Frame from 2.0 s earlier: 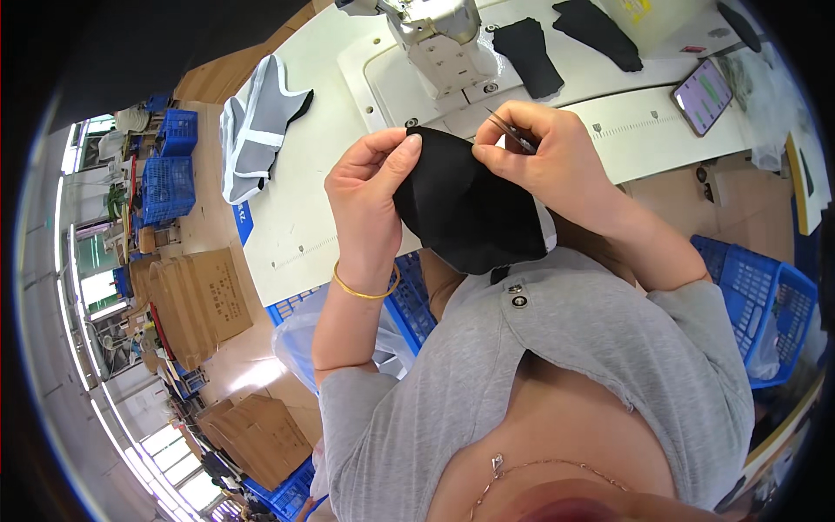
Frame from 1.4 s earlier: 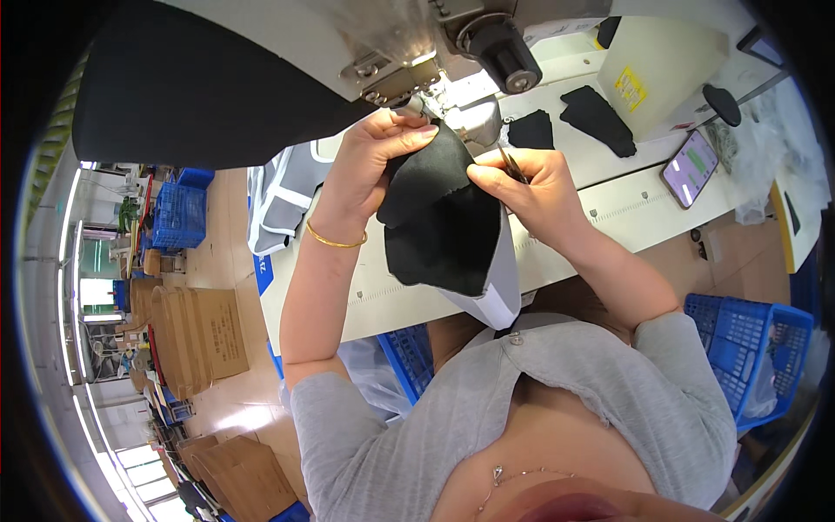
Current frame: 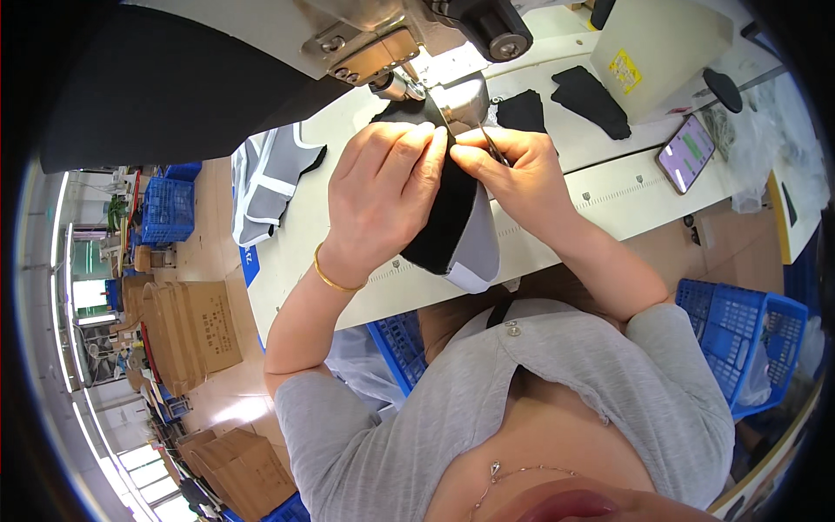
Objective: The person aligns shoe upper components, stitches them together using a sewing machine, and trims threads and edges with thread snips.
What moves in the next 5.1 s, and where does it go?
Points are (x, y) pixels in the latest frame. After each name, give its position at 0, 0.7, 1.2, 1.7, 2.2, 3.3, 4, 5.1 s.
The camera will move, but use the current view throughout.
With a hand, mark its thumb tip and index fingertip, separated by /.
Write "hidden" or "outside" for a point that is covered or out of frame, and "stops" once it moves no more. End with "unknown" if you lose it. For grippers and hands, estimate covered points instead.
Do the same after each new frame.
gray and black shoe upper: (454, 222) (450, 210) (439, 197) (444, 181) (419, 168) (465, 271) (445, 230) (432, 229)
metal thread snips: (494, 147) (503, 159) (482, 133) (489, 110) (487, 116) (488, 236) (542, 110) (547, 235)
black fabric lining piece: (522, 112) (522, 112) (522, 112) (522, 112) (522, 112) (522, 112) (526, 133) (498, 252)
left hand: (428, 161)/(438, 134) (431, 163)/(436, 144) (412, 145)/(422, 122) (404, 131)/(419, 109) (356, 129)/(375, 117) (436, 260)/(446, 248) (414, 211)/(412, 216) (401, 214)/(400, 217)
right hand: (457, 152)/(462, 158) (465, 165)/(461, 155) (446, 139)/(470, 151) (458, 121)/(493, 132) (453, 125)/(471, 128) (477, 236)/(472, 220) (530, 108)/(534, 97) (520, 246)/(513, 235)

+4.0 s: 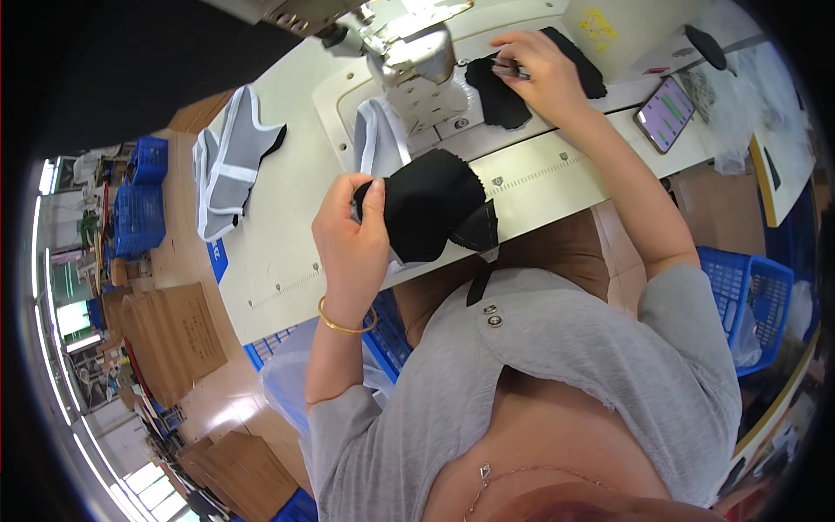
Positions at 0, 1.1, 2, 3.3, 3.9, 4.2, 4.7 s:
gray and black shoe upper: (415, 198) (401, 198) (394, 217) (370, 208) (339, 111) (342, 105) (323, 101)
metal thread snips: (511, 69) (527, 193) (429, 158) (472, 126) (469, 72) (473, 71) (452, 82)
black fabric lining piece: (496, 91) (476, 213) (411, 221) (389, 189) (377, 96) (381, 96) (349, 104)
left hand: (379, 180)/(378, 187) (366, 185)/(365, 189) (395, 190)/(392, 189) (371, 179)/(367, 168) (324, 40)/(324, 20) (299, 13)/(298, 4) (193, 92)/(194, 84)
right hand: (498, 68)/(502, 56) (498, 207)/(489, 196) (417, 194)/(433, 194) (433, 145)/(432, 133) (421, 94)/(426, 99) (424, 87)/(423, 93) (397, 102)/(406, 104)

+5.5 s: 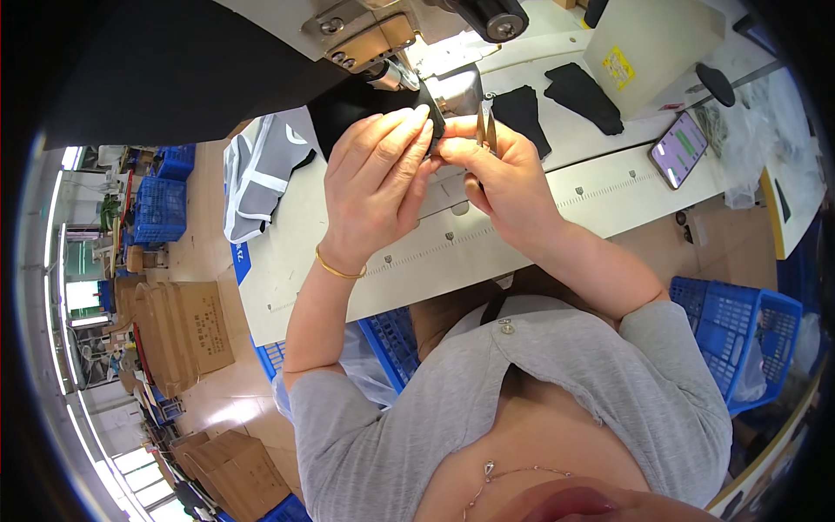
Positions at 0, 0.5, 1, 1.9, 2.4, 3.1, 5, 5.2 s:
gray and black shoe upper: (346, 111) (339, 98) (338, 91) (367, 193) (474, 248) (464, 245) (476, 260) (467, 255)
metal thread snips: (487, 130) (483, 123) (473, 122) (482, 180) (463, 171) (494, 161) (499, 220) (501, 216)
black fabric lining piece: (372, 102) (359, 92) (371, 120) (388, 159) (452, 230) hidden hidden hidden
left hand: (430, 159)/(428, 126) (404, 134)/(417, 106) (396, 121)/(408, 96) (374, 172)/(355, 185) (441, 227)/(427, 239) (433, 208)/(428, 204) (440, 223)/(434, 206) (431, 220)/(425, 208)
right hand: (451, 151)/(434, 144) (445, 151)/(422, 127) (438, 151)/(410, 121) (447, 187)/(433, 161) (432, 200)/(434, 184) (463, 188)/(470, 175) (473, 234)/(474, 218) (471, 231)/(472, 213)

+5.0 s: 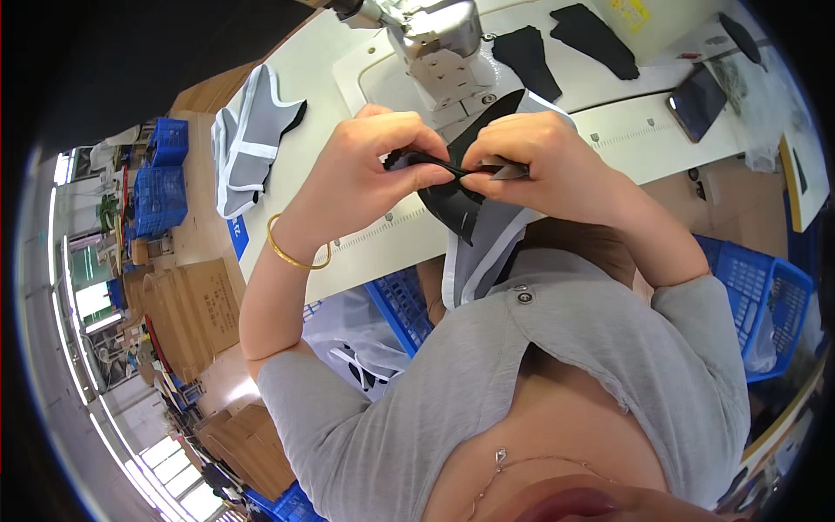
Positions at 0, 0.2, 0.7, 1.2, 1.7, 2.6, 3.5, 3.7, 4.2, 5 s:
gray and black shoe upper: (483, 215) (473, 210) (468, 201) (423, 163) (422, 145) (436, 125) (412, 117) (423, 116) (435, 113) (379, 105)
metal thread snips: (506, 168) (508, 164) (520, 164) (506, 67) (505, 55) (518, 70) (491, 46) (516, 50) (516, 50) (508, 51)
left hand: (440, 175)/(431, 157) (429, 173)/(421, 160) (415, 146)/(417, 137) (376, 51)/(380, 39) (375, 37)/(362, 30) (394, 125)/(418, 80) (350, 101)/(387, 61) (396, 80)/(395, 47) (410, 49)/(409, 45) (454, 163)/(417, 131)
right hand: (478, 185)/(477, 167) (475, 183)/(476, 162) (485, 175)/(484, 156) (451, 84)/(457, 85) (451, 70)/(458, 78) (461, 79)/(461, 85) (440, 61)/(435, 66) (451, 65)/(448, 64) (456, 59)/(455, 69) (455, 62)/(461, 66)

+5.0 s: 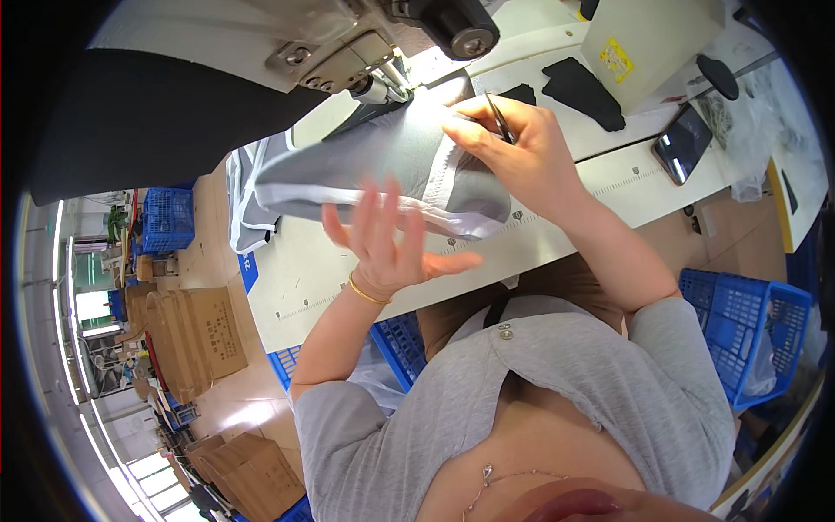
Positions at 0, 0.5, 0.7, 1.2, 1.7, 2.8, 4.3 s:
gray and black shoe upper: (385, 170) (395, 221) (388, 255) (451, 274) (471, 280) (455, 283) (447, 267)
metal thread snips: (500, 120) (477, 190) (469, 216) (492, 247) (513, 245) (533, 239) (513, 212)
left hand: (450, 224)/(417, 197) (368, 222)/(354, 201) (350, 239)/(365, 242) (431, 244)/(434, 259) (489, 282)/(493, 241) (471, 247)/(473, 247) (455, 237)/(444, 230)
right hand: (453, 132)/(458, 134) (444, 256)/(429, 191) (452, 267)/(440, 245) (492, 303)/(472, 276) (503, 263)/(489, 251) (512, 247)/(490, 244) (506, 209)/(502, 202)

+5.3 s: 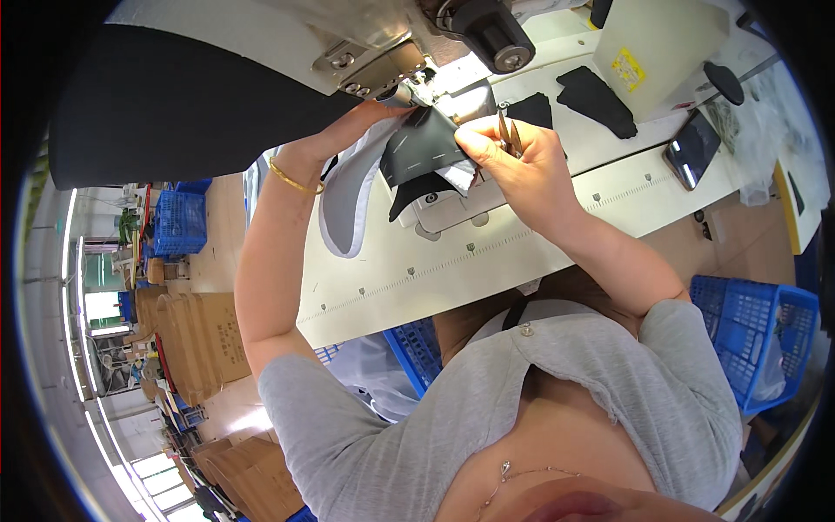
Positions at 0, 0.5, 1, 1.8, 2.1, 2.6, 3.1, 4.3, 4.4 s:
gray and black shoe upper: (385, 157) (386, 149) (388, 140) (364, 114) (365, 110) (335, 126) (370, 113) (390, 131) (360, 148)
metal thread snips: (509, 136) (506, 136) (507, 140) (490, 134) (486, 134) (480, 145) (465, 153) (463, 192) (478, 199)
left hand: (407, 113)/(420, 99) (367, 95)/(364, 69) (400, 174)/(392, 171) (431, 148)/(427, 121) (415, 139)/(410, 123) (435, 127)/(433, 122) (414, 166)/(429, 124) (381, 130)/(381, 108) (385, 170)/(377, 141)
right hand: (462, 137)/(463, 155) (457, 137)/(453, 147) (457, 144)/(454, 158) (449, 140)/(442, 155) (449, 136)/(436, 159) (449, 147)/(433, 154) (441, 168)/(411, 140) (473, 203)/(463, 206) (476, 208)/(470, 205)

